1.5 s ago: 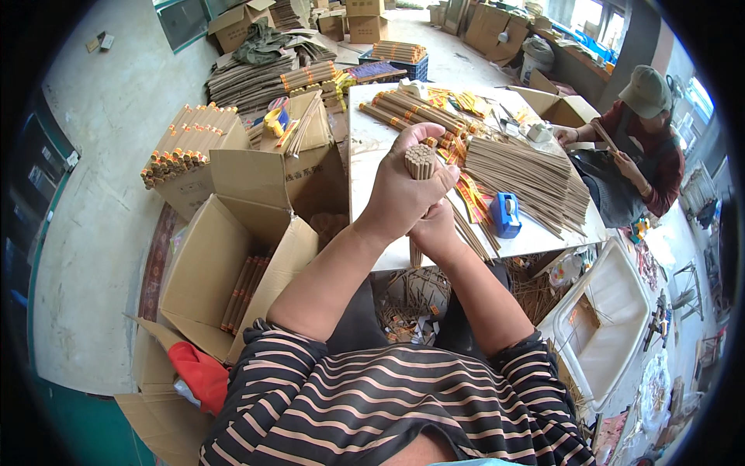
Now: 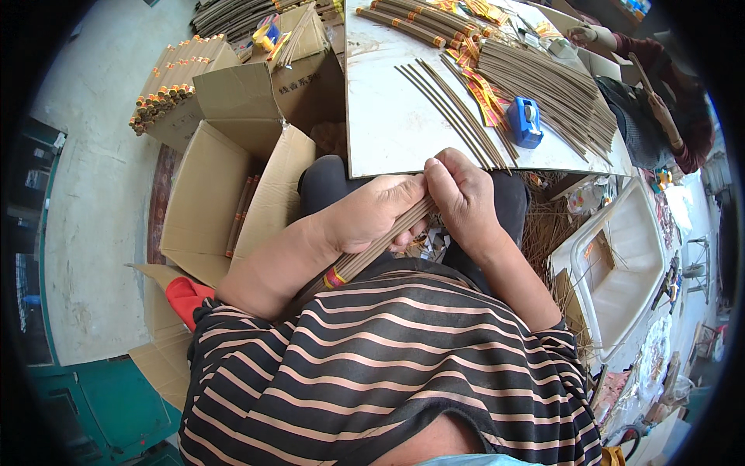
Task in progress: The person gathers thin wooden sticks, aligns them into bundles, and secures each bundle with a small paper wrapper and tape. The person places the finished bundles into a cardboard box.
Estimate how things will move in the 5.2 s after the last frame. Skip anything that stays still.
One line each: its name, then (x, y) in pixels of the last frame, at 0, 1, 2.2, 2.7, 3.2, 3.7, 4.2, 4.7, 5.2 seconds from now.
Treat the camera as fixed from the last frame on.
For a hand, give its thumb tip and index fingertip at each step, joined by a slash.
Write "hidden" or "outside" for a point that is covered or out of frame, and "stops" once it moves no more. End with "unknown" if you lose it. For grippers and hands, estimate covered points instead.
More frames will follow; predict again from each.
bundle of wooden sticks with red-yellow bands: (378, 245) (391, 238) (402, 189) (380, 211) (389, 221) (379, 236) (380, 234) (385, 235) (387, 235)
small red-yellow paper wrapper: hidden hidden hidden (428, 194) (422, 227) (442, 216) (418, 192) stops
left hand: (424, 175)/(437, 207) (416, 191)/(426, 227) (412, 167)/(417, 198) (400, 159)/(416, 172) (411, 188)/(420, 217) (411, 186)/(425, 207) (409, 188)/(429, 196) stops
right hand: (430, 163)/(430, 179) (424, 200)/(421, 199) (496, 86)/(499, 90) (431, 198)/(433, 197) (422, 225)/(410, 217) (451, 212)/(452, 216) (420, 193)/(431, 207) stops

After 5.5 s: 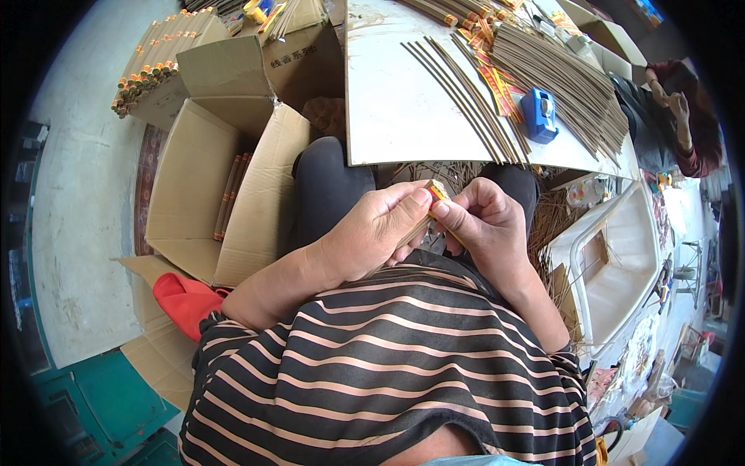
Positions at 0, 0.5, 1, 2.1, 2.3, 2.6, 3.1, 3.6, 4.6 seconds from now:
bundle of wooden sticks with red-yellow bands: (402, 239) (407, 222) (421, 212) (411, 258) (412, 259) (416, 259) (421, 261) (411, 264) (420, 231)
small red-yellow paper wrapper: (435, 195) (438, 196) (443, 186) (450, 215) (451, 216) (451, 217) (455, 224) (459, 242) (444, 197)
left hand: (424, 191)/(443, 203) (427, 188)/(444, 189) (432, 196)/(424, 172) (440, 205)/(442, 186) (445, 210)/(455, 228) (449, 216)/(454, 250) (456, 228)/(460, 253) (445, 218)/(458, 253) (440, 201)/(448, 219)
right hand: (437, 203)/(453, 218) (437, 195)/(465, 188) (439, 201)/(435, 197) (457, 238)/(447, 202) (452, 240)/(446, 203) (464, 225)/(450, 204) (460, 222)/(461, 219) (469, 232)/(466, 232) (445, 216)/(452, 223)

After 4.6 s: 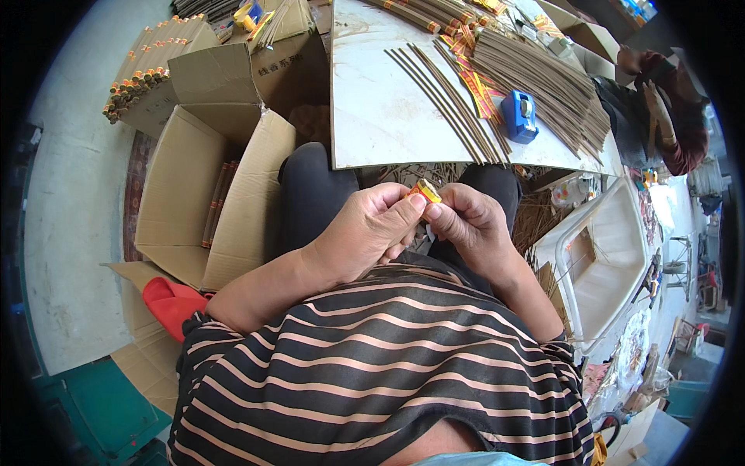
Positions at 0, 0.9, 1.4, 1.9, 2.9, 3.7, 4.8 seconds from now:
bundle of wooden sticks with red-yellow bands: (402, 227) (391, 245) (404, 245) (422, 172) (467, 131) (453, 131) (388, 231)
small red-yellow paper wrapper: (424, 195) (419, 215) (438, 212) (486, 112) (530, 92) (527, 83) (476, 149)
left hand: (419, 197)/(428, 215) (408, 195)/(431, 216) (441, 214)/(448, 233) (487, 109)/(484, 129) (534, 92)/(529, 98) (531, 83)/(527, 95) (484, 178)/(485, 170)
right hand: (425, 213)/(433, 220) (423, 234)/(423, 200) (436, 237)/(446, 211) (533, 122)/(531, 127) (529, 144)/(527, 149) (558, 147)/(555, 154) (486, 163)/(486, 170)

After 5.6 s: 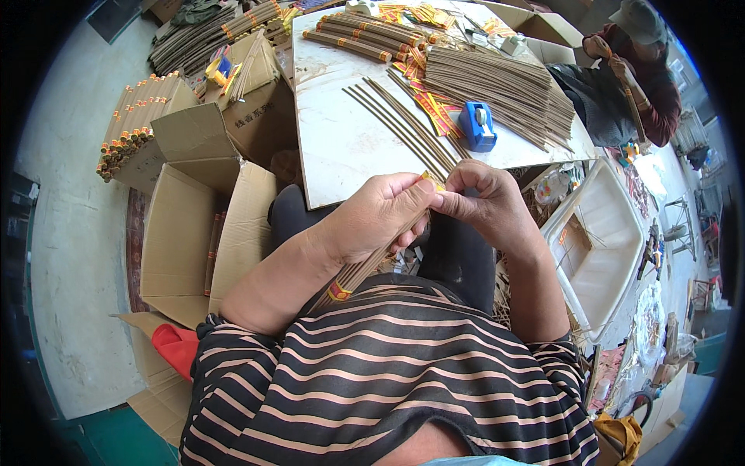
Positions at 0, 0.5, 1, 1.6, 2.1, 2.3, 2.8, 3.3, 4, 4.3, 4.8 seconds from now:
bundle of wooden sticks with red-yellow bands: (361, 266) (369, 257) (367, 257) (374, 248) (374, 247) (350, 149) (330, 103) (315, 133) (243, 143) (164, 203) (250, 242)
small red-yellow paper wrapper: (432, 183) (427, 188) (426, 189) (421, 193) (422, 190) (378, 63) (295, 32) (241, 44) hidden hidden hidden
left hand: (432, 184)/(436, 207) (413, 168)/(438, 196) (415, 171)/(437, 193) (408, 159)/(443, 153) (408, 149)/(447, 152) (339, 31)/(410, 53) (284, 37)/(309, 43) (243, 36)/(268, 41) (224, 119)/(239, 116) (167, 177)/(164, 179) (253, 247)/(253, 244)
right hand: (429, 200)/(448, 202) (425, 200)/(442, 197) (423, 202)/(442, 198) (431, 205)/(421, 187) (429, 180)/(417, 179) (442, 154)/(431, 161) (426, 169)/(420, 168) (349, 216)/(366, 217) (297, 212)/(305, 195) (332, 189)/(336, 187) (348, 188)/(357, 185)

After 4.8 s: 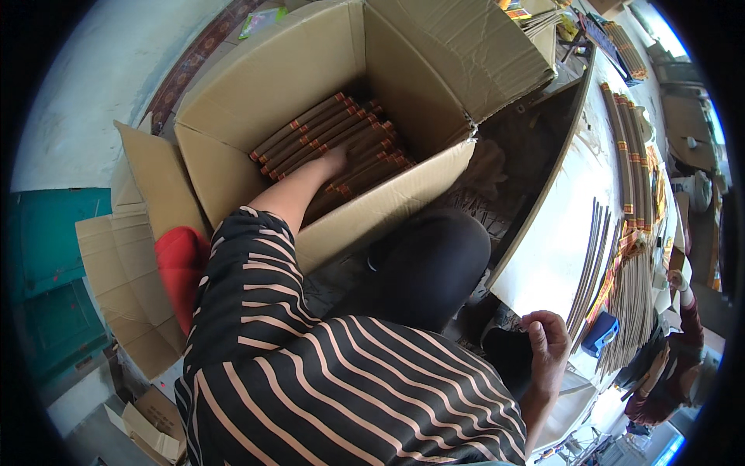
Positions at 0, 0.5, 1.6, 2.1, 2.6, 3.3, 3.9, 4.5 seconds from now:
bunch of unwrapped wooden sticks: hidden hidden hidden hidden (627, 301) (630, 305) (663, 310) (663, 270)
left hand: (346, 160)/(347, 154) (343, 195)/(342, 181) (609, 258)/(613, 250) (585, 252)/(587, 252) (581, 249)/(583, 250) (581, 247)/(582, 248) (602, 272)/(597, 265) (687, 305)/(701, 267)
right hand: (533, 322)/(533, 315) (529, 320)/(527, 314) (611, 328)/(629, 319) (617, 319)/(629, 311) (614, 320)/(622, 314) (623, 321)/(630, 319) (645, 327)/(645, 329) (612, 273)/(641, 256)

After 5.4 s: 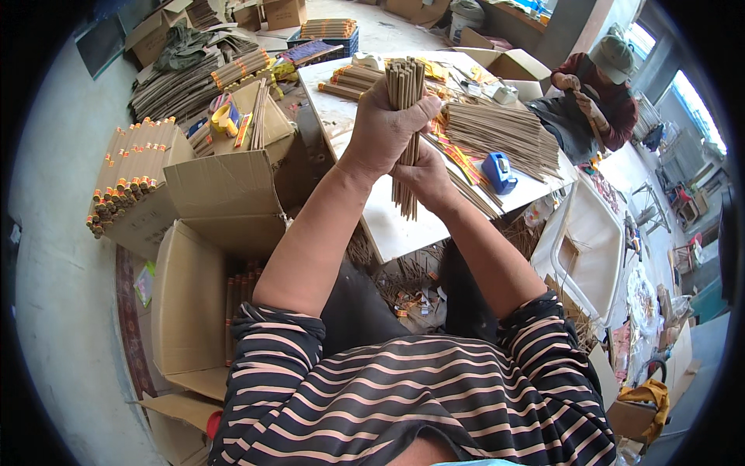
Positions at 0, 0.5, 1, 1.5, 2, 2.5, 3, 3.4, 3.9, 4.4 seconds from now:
bunch of unwrapped wooden sticks: (405, 137) (425, 141) (436, 141) (430, 141) (426, 143) (437, 197) (418, 224) (425, 228) (442, 230) (451, 237)
left hand: (436, 102)/(430, 98) (471, 110)/(462, 99) (473, 121)/(465, 114) (463, 109)/(454, 101) (444, 87)/(437, 91) (418, 126)/(413, 136) (406, 168)/(403, 179) (424, 183)/(417, 188) (429, 180)/(422, 182) (441, 187)/(434, 185)
right hand: (382, 163)/(384, 153) (391, 178)/(401, 171) (412, 180)/(409, 171) (411, 183)/(405, 172) (419, 202)/(419, 197) (451, 248)/(450, 247) (435, 272)/(437, 266) (435, 275)/(442, 269) (453, 281)/(452, 277) (455, 285)/(458, 278)

